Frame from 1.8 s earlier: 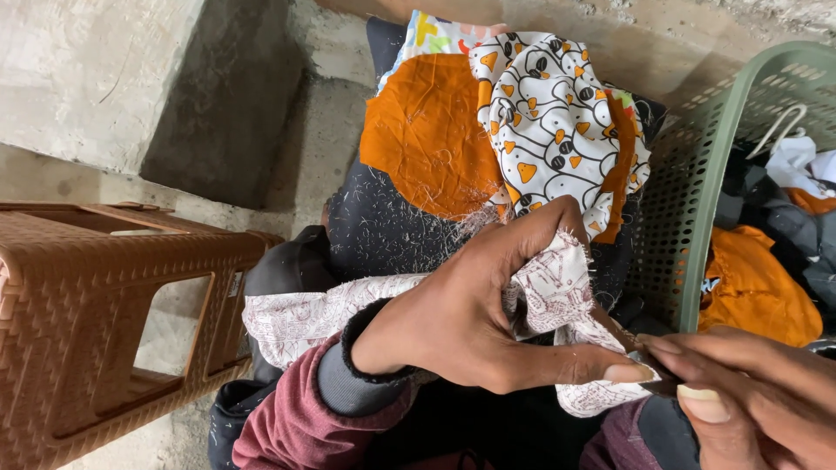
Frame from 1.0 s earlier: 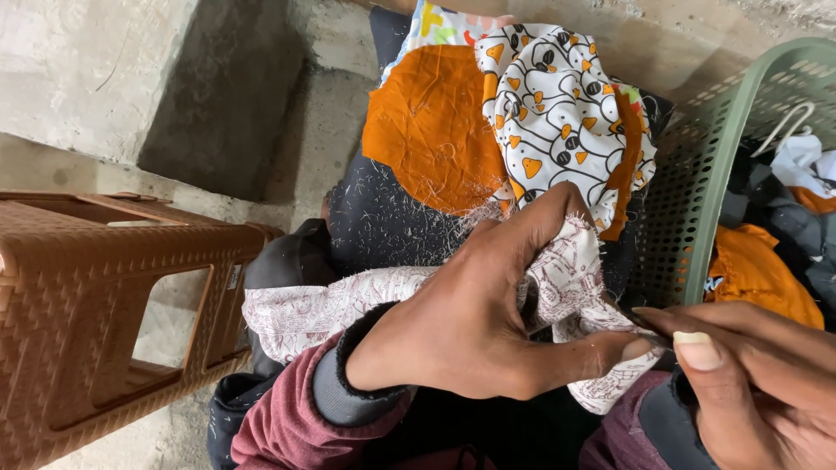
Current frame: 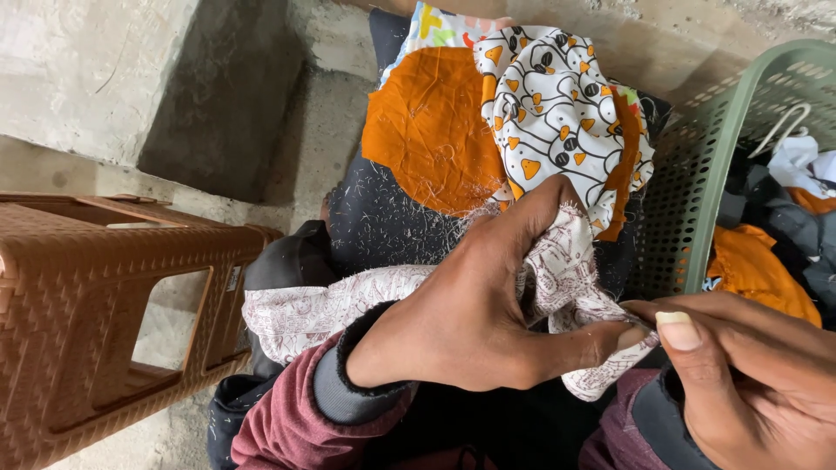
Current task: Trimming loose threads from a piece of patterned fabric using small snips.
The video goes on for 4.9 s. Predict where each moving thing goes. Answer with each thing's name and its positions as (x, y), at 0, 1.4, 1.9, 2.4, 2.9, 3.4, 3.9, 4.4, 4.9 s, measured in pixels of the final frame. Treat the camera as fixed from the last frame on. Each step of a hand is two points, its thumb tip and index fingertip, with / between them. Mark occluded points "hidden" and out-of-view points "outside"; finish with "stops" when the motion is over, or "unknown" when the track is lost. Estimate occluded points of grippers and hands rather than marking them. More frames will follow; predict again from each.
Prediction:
white fabric with maroon print: (564, 272) (559, 264) (554, 262) (545, 269) (529, 265) (533, 259) (543, 223) (526, 277) (596, 247)
small metal thread snips: (645, 322) (638, 306) (636, 304) (710, 311) (746, 306) (781, 298) outside (768, 245) (748, 223)
left hand: (641, 330)/(613, 249) (645, 318)/(614, 237) (642, 320)/(638, 198) (639, 329)/(631, 229) (585, 264)/(541, 184) (559, 223)/(503, 120) (550, 203)/(527, 102) (542, 260)/(534, 195) (612, 278)/(589, 266)
right hand: (669, 309)/(632, 311) (665, 292)/(638, 298) (666, 281)/(633, 299) (659, 362)/(642, 255) (648, 315)/(655, 293) (664, 299)/(691, 270) (732, 240)/(749, 228) (676, 234)/(682, 218) (702, 215)/(679, 186)

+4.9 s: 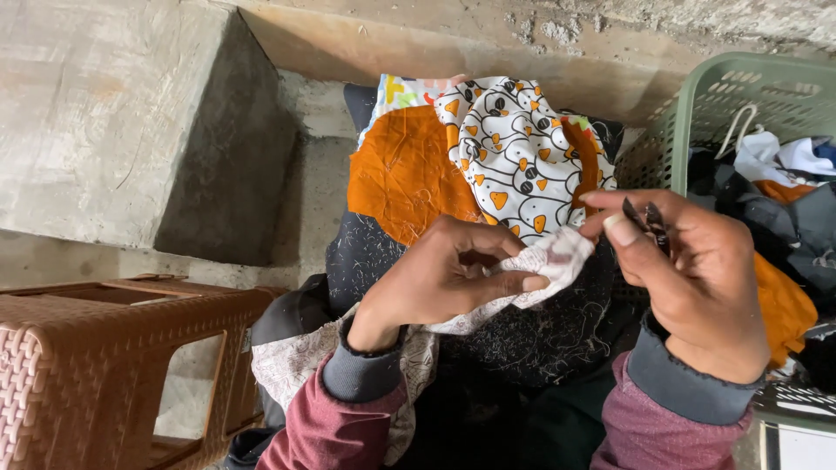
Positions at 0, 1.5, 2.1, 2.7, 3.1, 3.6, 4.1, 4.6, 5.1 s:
white fabric with maroon print: (529, 265) (524, 313) (526, 315) (538, 261) (495, 280) (459, 286) (469, 270) (503, 327) (503, 310)
small metal thread snips: (649, 227) (630, 248) (670, 233) (686, 216) (784, 214) outside (823, 261) (809, 292) (604, 340)
left hand: (541, 290)/(524, 282) (548, 288)/(550, 279) (548, 287)/(547, 278) (537, 289)/(530, 266) (477, 316)/(464, 298) (445, 257)/(433, 277) (527, 315)/(468, 280) (563, 376)/(470, 296) (552, 360)/(468, 289)
right hand: (610, 226)/(592, 203) (576, 251)/(566, 245) (605, 218)/(599, 244) (611, 224)/(613, 220) (697, 209)/(698, 210) (768, 205)/(770, 216) (811, 244)/(808, 231) (826, 293)/(775, 214) (617, 336)/(579, 317)

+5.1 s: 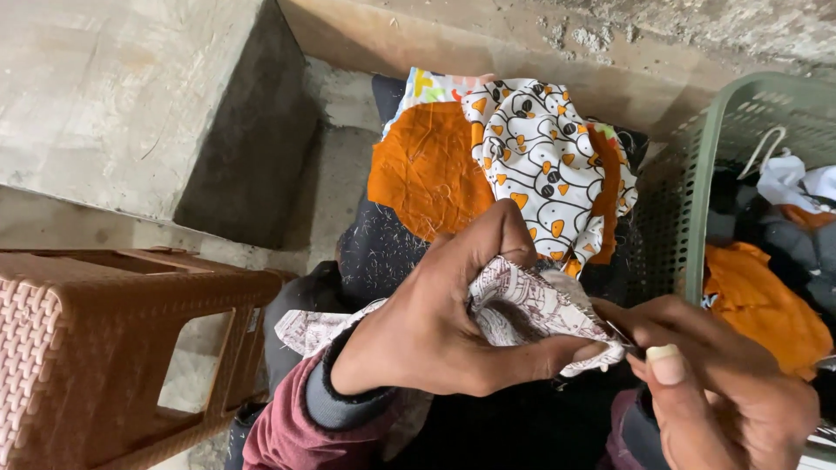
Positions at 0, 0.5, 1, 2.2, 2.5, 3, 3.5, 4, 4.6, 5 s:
white fabric with maroon print: (536, 300) (527, 293) (530, 290) (526, 284) (528, 284) (530, 284) (530, 280) stops
small metal thread snips: (627, 342) (619, 329) (614, 324) (629, 313) (624, 315) (619, 318) (616, 317) stops
left hand: (582, 353)/(502, 277) (580, 338)/(505, 268) (582, 333)/(507, 270) (582, 321)/(514, 256) (586, 323)/(516, 260) (588, 326)/(516, 261) (584, 329)/(514, 262) (587, 327)/(514, 254) stops
right hand: (643, 339)/(601, 318) (636, 323)/(593, 322) (631, 322)/(595, 317) (656, 306)/(620, 310) (643, 308)/(609, 288) (633, 313)/(610, 305) (636, 311)/(608, 308) (637, 310)/(613, 306) (633, 307)/(613, 305) (632, 305)/(611, 299)

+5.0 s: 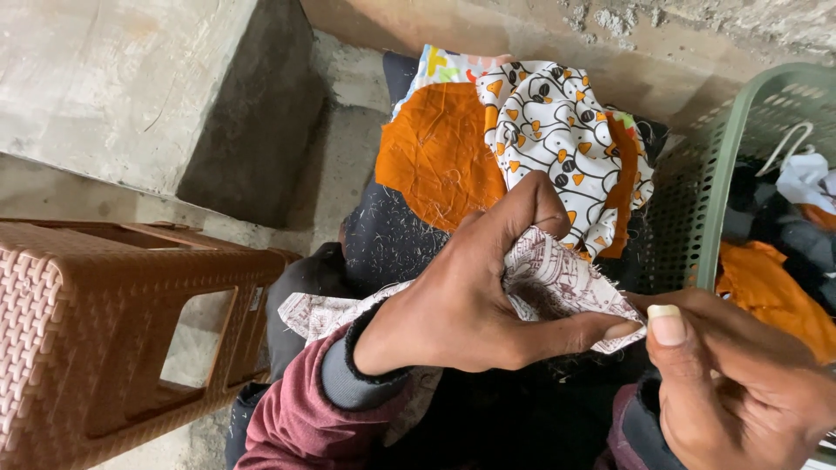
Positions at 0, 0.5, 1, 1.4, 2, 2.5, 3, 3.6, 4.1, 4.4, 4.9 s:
white fabric with maroon print: (555, 274) (558, 277) (563, 280) (562, 279) (560, 278) (558, 271) (509, 310) (541, 240) (539, 249) (547, 267) (546, 275)
small metal thread snips: (640, 313) (641, 316) (638, 317) (635, 315) (642, 315) (691, 319) (706, 286) (696, 298) (693, 317) (640, 305) (630, 312)
left hand: (616, 330)/(536, 251) (615, 333)/(545, 253) (620, 336)/(552, 256) (619, 340)/(558, 255) (617, 334)/(551, 254) (605, 322)/(561, 250) (536, 275)/(528, 276) (607, 271)/(551, 205) (599, 297)/(565, 198) (597, 315)/(530, 245) (599, 321)/(528, 248)
right hand: (660, 308)/(635, 299) (665, 308)/(635, 323) (653, 306)/(633, 317) (653, 307)/(629, 313) (670, 301)/(637, 302) (619, 285)/(613, 289) (646, 259)/(654, 271) (635, 261)/(645, 263) (738, 326)/(649, 252) (671, 303)/(627, 289) (644, 303)/(616, 318)

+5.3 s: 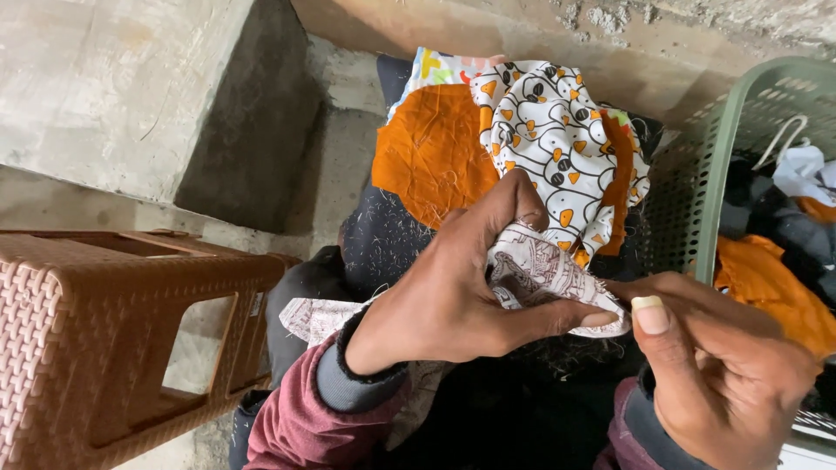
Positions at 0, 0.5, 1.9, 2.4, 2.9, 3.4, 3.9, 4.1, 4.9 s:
white fabric with maroon print: (538, 270) (543, 271) (550, 277) (547, 278) (549, 277) (540, 272) (514, 305) (502, 304) (537, 253)
small metal thread snips: (623, 304) (628, 307) (626, 308) (622, 304) (618, 302) (661, 316) (676, 288) (693, 284) (704, 327)
left hand: (594, 316)/(526, 248) (599, 313)/(524, 241) (598, 326)/(546, 252) (602, 327)/(547, 252) (601, 330)/(552, 249) (580, 312)/(538, 245) (542, 289)/(511, 261) (516, 278)/(524, 268) (596, 300)/(542, 199)
right hand: (637, 295)/(607, 293) (647, 295)/(623, 299) (655, 296)/(636, 352) (645, 298)/(660, 337) (637, 290)/(620, 312) (588, 304)/(593, 283) (615, 262)/(630, 264) (629, 254)/(643, 258) (631, 279)/(641, 289)

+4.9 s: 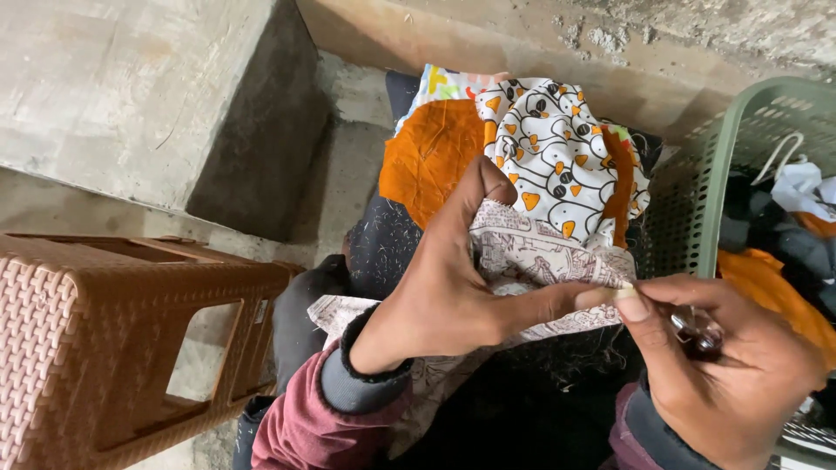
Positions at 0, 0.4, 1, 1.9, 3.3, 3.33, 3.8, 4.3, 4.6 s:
white fabric with maroon print: (536, 258) (533, 265) (532, 271) (533, 270) (534, 273) (534, 272) (534, 273) (535, 276) (538, 279)
small metal thread snips: (696, 332) (667, 327) (624, 312) (625, 316) (629, 319) (629, 319) (625, 315) stops
left hand: (591, 301)/(540, 207) (583, 306)/(510, 233) (584, 311)/(509, 243) (582, 309)/(509, 237) (583, 313)/(507, 239) (583, 313)/(507, 238) (586, 313)/(505, 244) (584, 317)/(514, 249) (586, 320)/(517, 252)
right hand: (627, 286)/(636, 294) (688, 319)/(618, 283) (646, 301)/(609, 288) (646, 295)/(620, 294) (648, 296)/(623, 297) (649, 295)/(622, 297) (641, 293)/(624, 308) (644, 296)/(605, 294) (639, 297)/(629, 345)

